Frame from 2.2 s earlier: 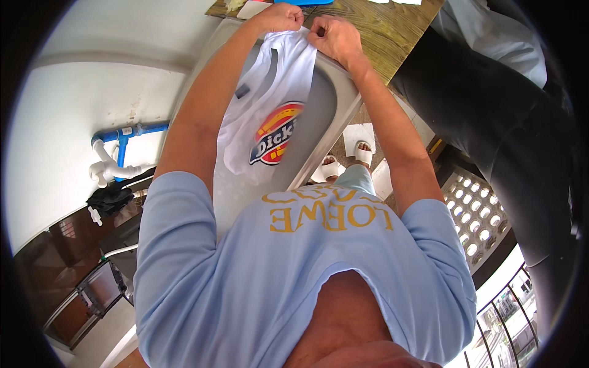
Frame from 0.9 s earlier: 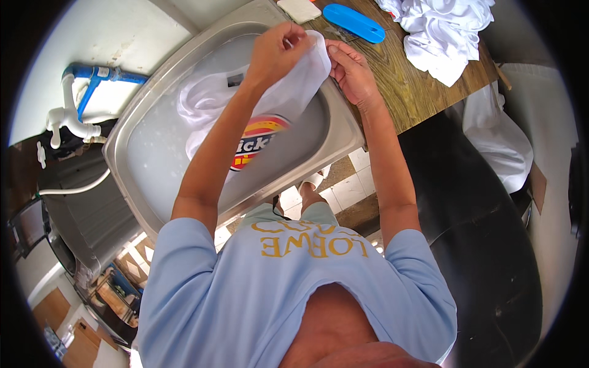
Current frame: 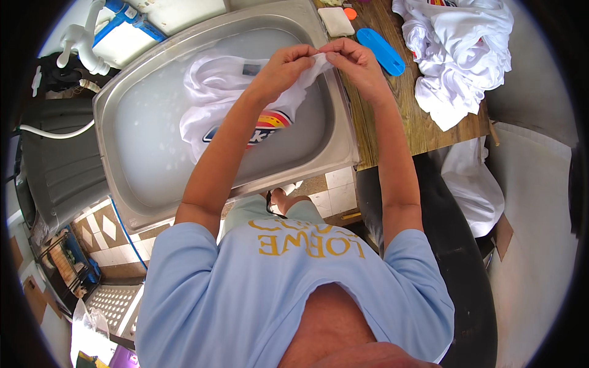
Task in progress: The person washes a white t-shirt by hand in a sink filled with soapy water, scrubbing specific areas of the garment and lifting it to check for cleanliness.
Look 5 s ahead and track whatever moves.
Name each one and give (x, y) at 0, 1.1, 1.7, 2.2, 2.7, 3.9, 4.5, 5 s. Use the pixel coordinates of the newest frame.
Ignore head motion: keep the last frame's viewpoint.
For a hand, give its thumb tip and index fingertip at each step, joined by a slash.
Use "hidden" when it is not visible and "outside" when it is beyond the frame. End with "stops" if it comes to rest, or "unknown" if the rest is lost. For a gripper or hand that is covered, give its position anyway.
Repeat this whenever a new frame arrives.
white t-shirt with Dickies logo: (237, 103) (264, 104) (265, 104) (266, 104) (266, 106) (257, 105) stops
left hand: (313, 63)/(321, 62) (330, 62)/(326, 57) (326, 61)/(322, 56) (328, 62)/(325, 56) (331, 61)/(328, 57) (340, 62)/(338, 56) (343, 64)/(342, 60) (340, 66)/(338, 63)
right hand: (329, 58)/(322, 53) (338, 71)/(341, 69) (337, 70)/(341, 69) (337, 70)/(341, 71) (338, 71)/(342, 71) (344, 73)/(349, 71) (350, 75)/(353, 74) (350, 75)/(355, 70)

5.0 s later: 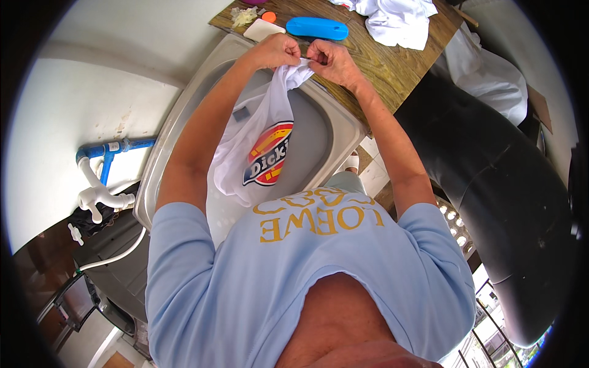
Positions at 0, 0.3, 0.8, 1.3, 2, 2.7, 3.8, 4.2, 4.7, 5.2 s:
right hand: (312, 64)/(312, 57) (312, 65)/(311, 58) (308, 63)/(308, 56) (312, 60)/(311, 53) (296, 64)/(304, 58) stops

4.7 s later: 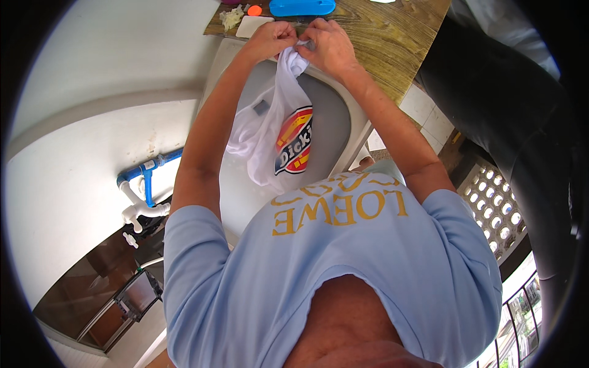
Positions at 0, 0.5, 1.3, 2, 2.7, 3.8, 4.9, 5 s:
white t-shirt with Dickies logo: (278, 122) (278, 122) (277, 122) (279, 122) (274, 127) (264, 149) stops
left hand: (297, 42)/(296, 40) (296, 41)/(296, 40) (296, 41)/(298, 39) (290, 43)/(293, 37) (291, 58)/(290, 56) (258, 107)/(250, 93) (252, 107)/(233, 96) (250, 107)/(233, 96)
right hand: (302, 48)/(305, 40) (301, 48)/(305, 40) (300, 48)/(305, 39) (302, 49)/(303, 34) (304, 42)/(302, 41) (270, 93)/(252, 88) (235, 90)/(237, 95) (234, 87)/(235, 91)

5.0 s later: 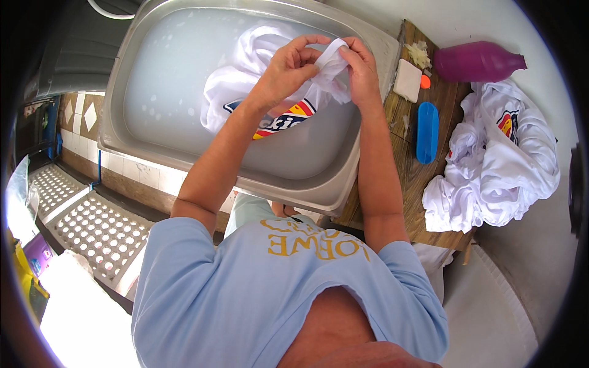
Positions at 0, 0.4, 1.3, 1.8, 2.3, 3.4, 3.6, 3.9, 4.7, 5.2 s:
white t-shirt with Dickies logo: (263, 88) (262, 88) (259, 86) (259, 86) (265, 86) (309, 96) (306, 98) (302, 98) (295, 100) (295, 98)
left hand: (318, 69)/(331, 47) (321, 60)/(328, 57) (318, 57)/(321, 57) (318, 60)/(319, 60) (325, 62)/(332, 61) (397, 95)/(401, 93) (388, 96)/(393, 97) (387, 102)/(390, 99) (384, 99)/(386, 92) (385, 96)/(386, 90)
right hand: (342, 48)/(335, 46) (347, 49)/(341, 43) (325, 55)/(328, 51) (326, 56)/(328, 54) (339, 55)/(340, 50) (395, 127)/(399, 126) (390, 126)/(394, 122) (385, 130)/(389, 122) (381, 125)/(382, 119) (382, 123)/(383, 117)

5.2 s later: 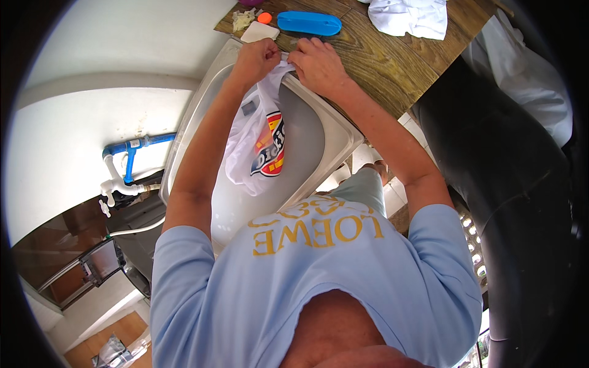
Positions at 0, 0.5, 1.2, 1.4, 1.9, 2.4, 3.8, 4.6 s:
white t-shirt with Dickies logo: (258, 132) (256, 130) (257, 131) (258, 130) (257, 129) (257, 129) (258, 129) (239, 143)
left hand: (279, 54)/(274, 53) (278, 55)/(273, 53) (278, 53)/(273, 53) (278, 53)/(273, 52) (277, 52)/(272, 53) (277, 54)/(271, 54) (277, 55)/(272, 53) (215, 91)/(208, 91)
right hand: (298, 64)/(294, 61) (298, 64)/(293, 61) (297, 62)/(294, 60) (298, 62)/(294, 59) (298, 63)/(294, 60) (296, 62)/(293, 59) (297, 62)/(294, 59) (240, 83)/(227, 77)

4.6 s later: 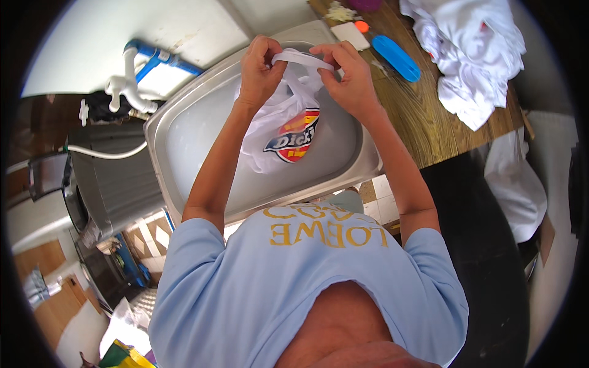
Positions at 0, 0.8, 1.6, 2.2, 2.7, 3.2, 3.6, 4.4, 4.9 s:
white t-shirt with Dickies logo: (281, 118) (285, 126) (289, 126) (287, 131) (278, 135) (278, 135) (275, 134) (284, 136) (275, 132)
left hand: (283, 55)/(278, 52) (269, 92)/(266, 83) (270, 95)/(268, 92) (266, 83)/(266, 83) (282, 74)/(280, 73) (280, 65)/(279, 69) (284, 68)/(281, 73) (270, 97)/(263, 96) (287, 70)/(286, 73)
right hand: (321, 67)/(316, 55) (286, 87)/(293, 86) (288, 83)/(295, 80) (283, 75)/(284, 74) (291, 64)/(281, 74) (294, 60)/(284, 73) (296, 61)/(288, 74) (274, 71)/(281, 73) (287, 65)/(277, 71)

